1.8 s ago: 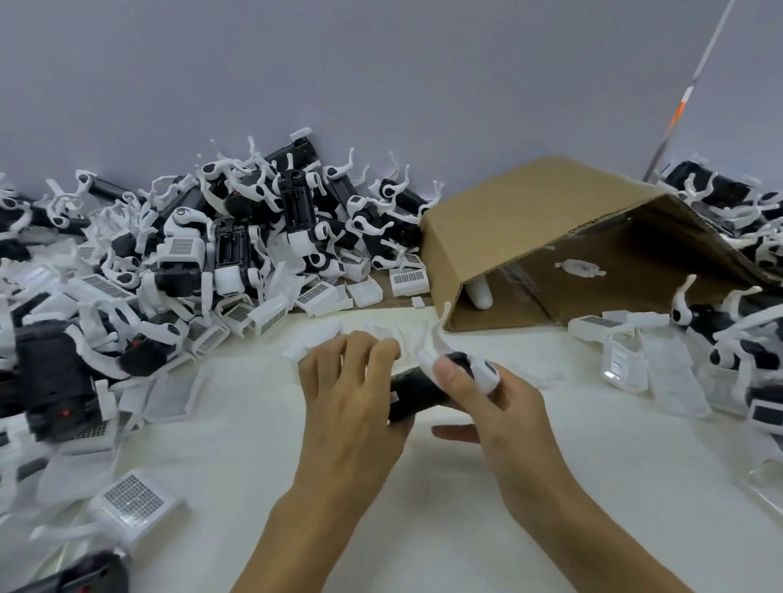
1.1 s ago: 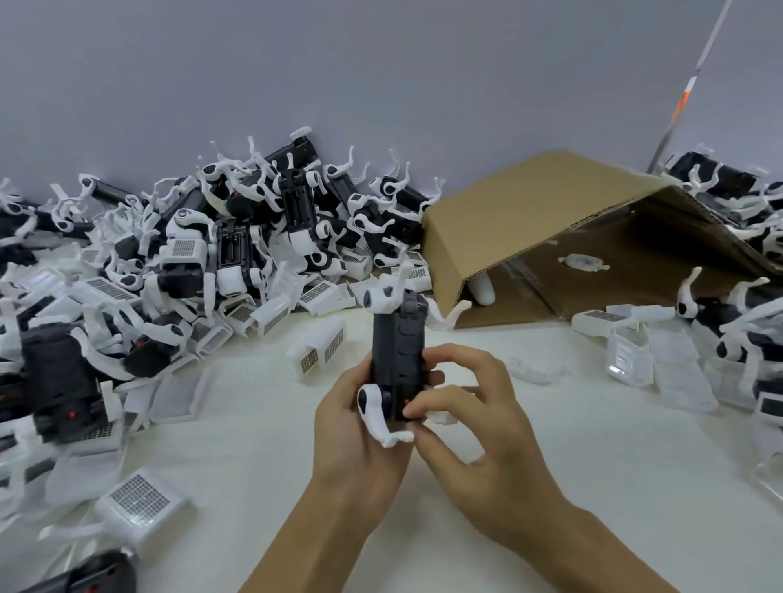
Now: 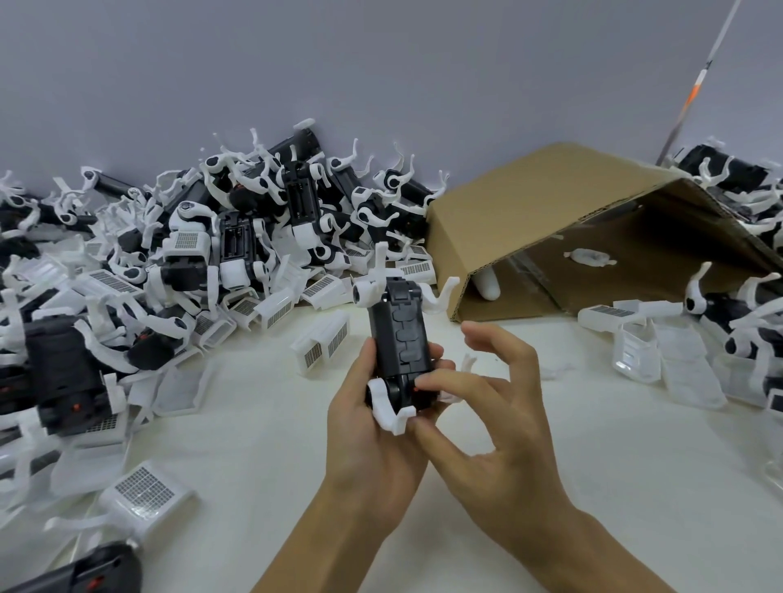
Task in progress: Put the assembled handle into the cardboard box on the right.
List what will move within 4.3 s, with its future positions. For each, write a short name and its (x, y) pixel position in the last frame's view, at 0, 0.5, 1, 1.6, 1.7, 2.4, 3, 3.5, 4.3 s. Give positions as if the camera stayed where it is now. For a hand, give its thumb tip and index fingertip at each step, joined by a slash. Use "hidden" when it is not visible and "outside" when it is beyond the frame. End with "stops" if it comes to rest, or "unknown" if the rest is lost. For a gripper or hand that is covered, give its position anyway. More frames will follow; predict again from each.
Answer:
black handle with white legs: (400, 342) (396, 344) (470, 382) (463, 385) (464, 380) (463, 384) (444, 364) (449, 360) (468, 376)
white shell with grid panel: (323, 342) (323, 342) (323, 342) (304, 343) (306, 331) (336, 346) (425, 354) (430, 360) (471, 383)
left hand: (375, 342)/(431, 336) (372, 341)/(430, 334) (429, 348)/(455, 338) (323, 355)/(298, 320) (322, 341)/(284, 321) (385, 350)/(315, 320) (449, 354)/(433, 337) (452, 361)/(440, 344) (445, 366)/(451, 360)
right hand: (411, 415)/(417, 382) (407, 417)/(413, 390) (444, 356)/(428, 344) (469, 362)/(434, 354) (470, 351)/(440, 351) (467, 343)/(436, 364) (455, 359)/(431, 336) (475, 351)/(446, 326) (481, 354)/(449, 345)

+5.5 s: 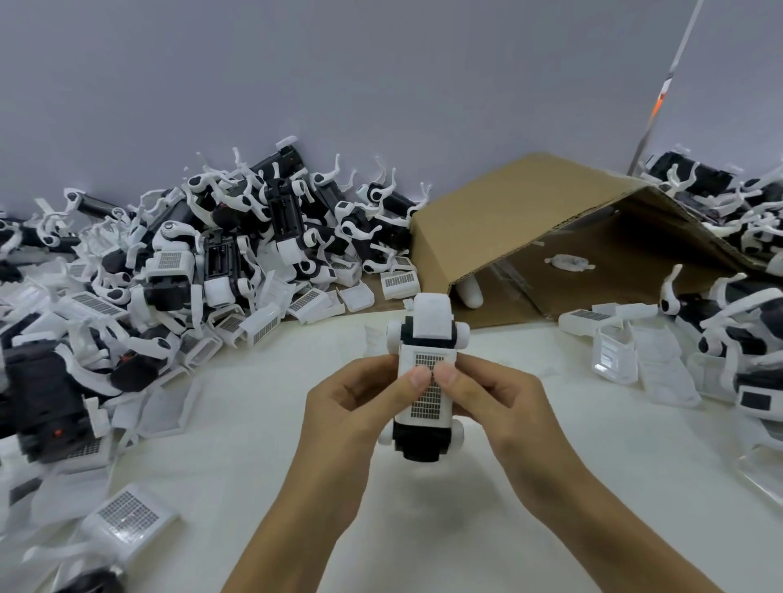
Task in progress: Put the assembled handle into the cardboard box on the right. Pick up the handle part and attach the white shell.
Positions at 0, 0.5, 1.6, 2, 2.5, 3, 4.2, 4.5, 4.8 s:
black handle with white legs: hidden hidden (350, 237) (339, 241) (328, 270) (291, 309) (335, 340) (339, 341) (363, 348)
left hand: (434, 377)/(419, 354) (419, 378)/(406, 355) (382, 375)/(380, 373) (368, 366)/(368, 377) (334, 341)/(355, 365) (277, 329)/(316, 308) (353, 343)/(368, 332) (367, 352)/(371, 333) (359, 362)/(344, 308)
right hand: (436, 366)/(413, 352) (430, 387)/(455, 364) (421, 295)/(422, 299) (355, 259)/(342, 219) (329, 320)/(325, 282) (329, 274)/(342, 296) (329, 400)/(355, 331) (334, 403)/(367, 320) (350, 399)/(383, 303)

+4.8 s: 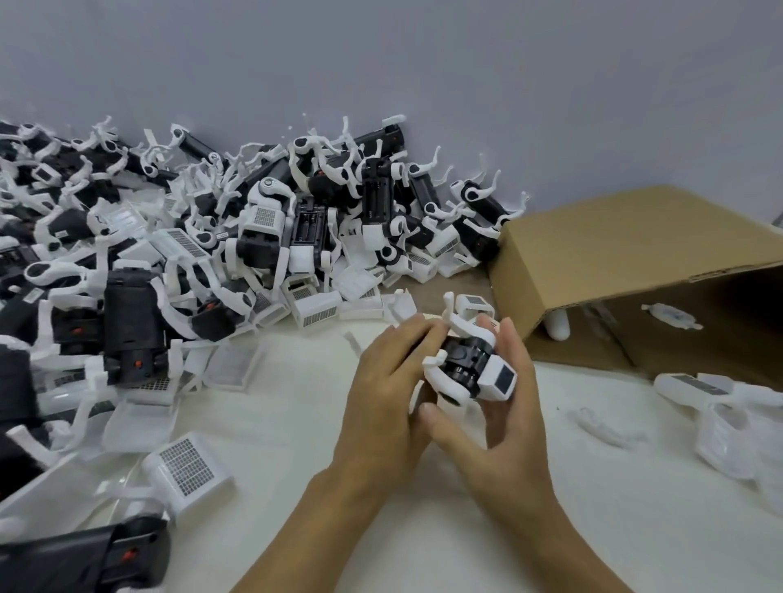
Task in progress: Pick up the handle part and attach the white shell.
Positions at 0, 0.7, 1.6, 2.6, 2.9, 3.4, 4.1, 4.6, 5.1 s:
black handle with white legs: (465, 366) (453, 377) (382, 365) (405, 356) (405, 357) (404, 358) (404, 346) (371, 327) (459, 357)
white shell with grid panel: (492, 403) (492, 403) (492, 403) (492, 403) (492, 403) (492, 403) (490, 404) (473, 354) (478, 360)
left hand: (439, 372)/(443, 313) (427, 381)/(425, 353) (371, 332)/(408, 332) (386, 323)/(441, 329) (390, 323)/(436, 327) (390, 323)/(443, 331) (386, 338)/(399, 295) (371, 320)/(363, 306) (453, 366)/(429, 302)
right hand: (427, 412)/(490, 319) (448, 394)/(474, 347) (409, 427)/(445, 362) (394, 423)/(412, 366) (405, 422)/(401, 409) (400, 424)/(399, 384) (462, 382)/(463, 341) (466, 376)/(493, 340) (469, 377)/(494, 327)

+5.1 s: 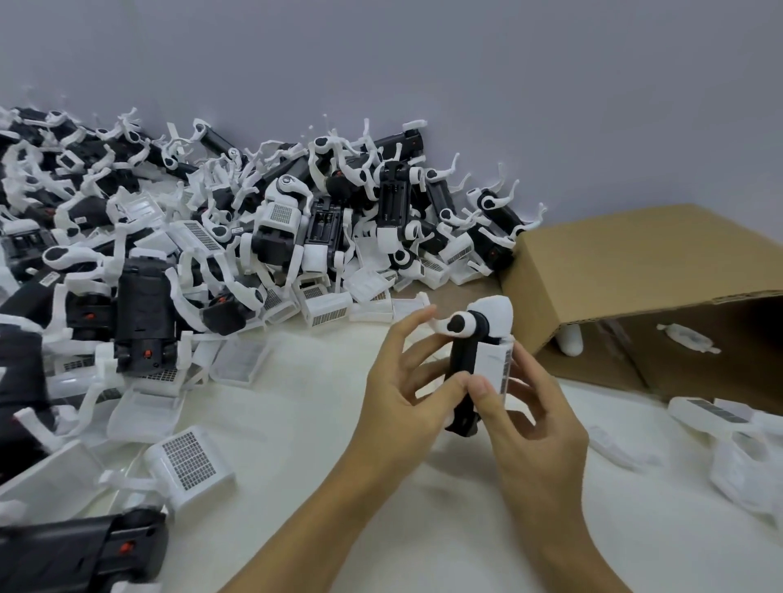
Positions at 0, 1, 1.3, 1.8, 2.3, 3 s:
black handle with white legs: (472, 367) (479, 376) (481, 379) (469, 369) (489, 362) (526, 433)
white shell with grid panel: (493, 370) (480, 384) (482, 385) (468, 367) (487, 361) (537, 454)
left hand: (464, 375)/(444, 309) (471, 369)/(452, 316) (477, 370)/(465, 321) (465, 361)/(448, 313) (301, 308)/(272, 254) (432, 358)/(438, 339)
right hand: (481, 388)/(508, 338) (490, 365)/(460, 373) (499, 370)/(467, 372) (474, 384)/(466, 352) (478, 384)/(488, 361) (535, 455)/(522, 460)

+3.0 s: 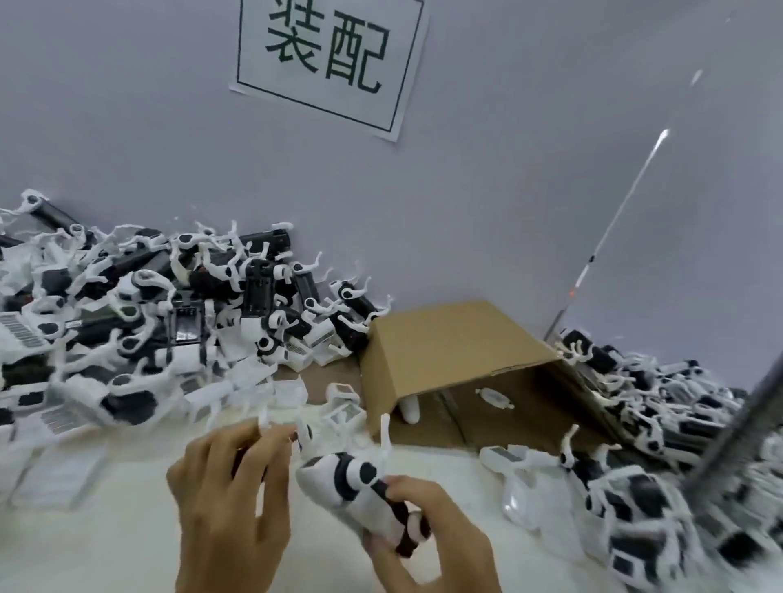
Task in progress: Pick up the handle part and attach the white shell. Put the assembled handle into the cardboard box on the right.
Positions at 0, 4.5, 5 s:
black handle with white legs: hidden outside (120, 445)
left hand: (283, 443)/(288, 425) (30, 443)/outside (152, 398)/(163, 402)

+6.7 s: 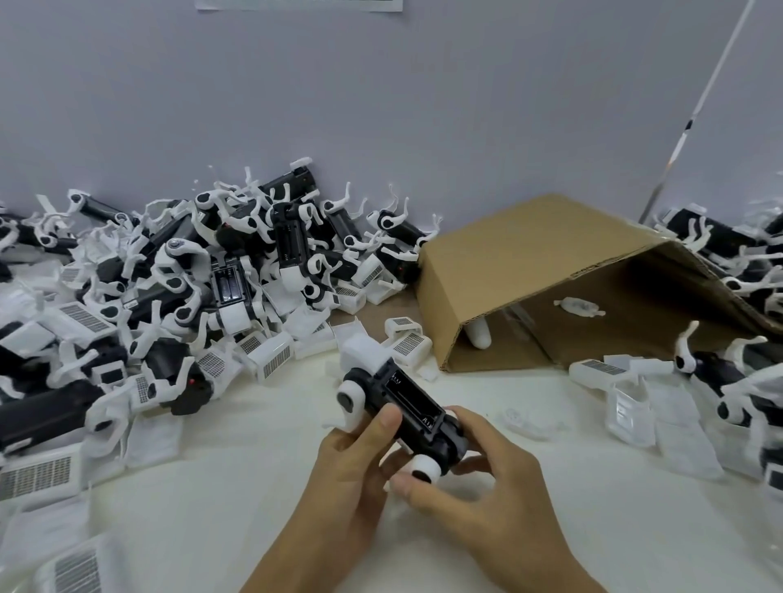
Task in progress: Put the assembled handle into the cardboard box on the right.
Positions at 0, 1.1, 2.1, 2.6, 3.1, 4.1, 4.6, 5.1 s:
black handle with white legs: (404, 407) (429, 453) (384, 390) (401, 409) (399, 405) (394, 401) (352, 393) (405, 407)
left hand: (415, 412)/(422, 404) (381, 481)/(418, 419) (379, 388)/(390, 381) (381, 405)/(436, 414) (378, 402)/(433, 416) (382, 406)/(419, 398) (375, 391)/(383, 381) (325, 402)/(325, 375)
right hand: (394, 492)/(415, 426) (396, 504)/(428, 417) (447, 433)/(435, 411) (394, 492)/(398, 449) (390, 484)/(393, 455) (404, 468)/(428, 400) (428, 456)/(417, 415) (391, 473)/(414, 424)

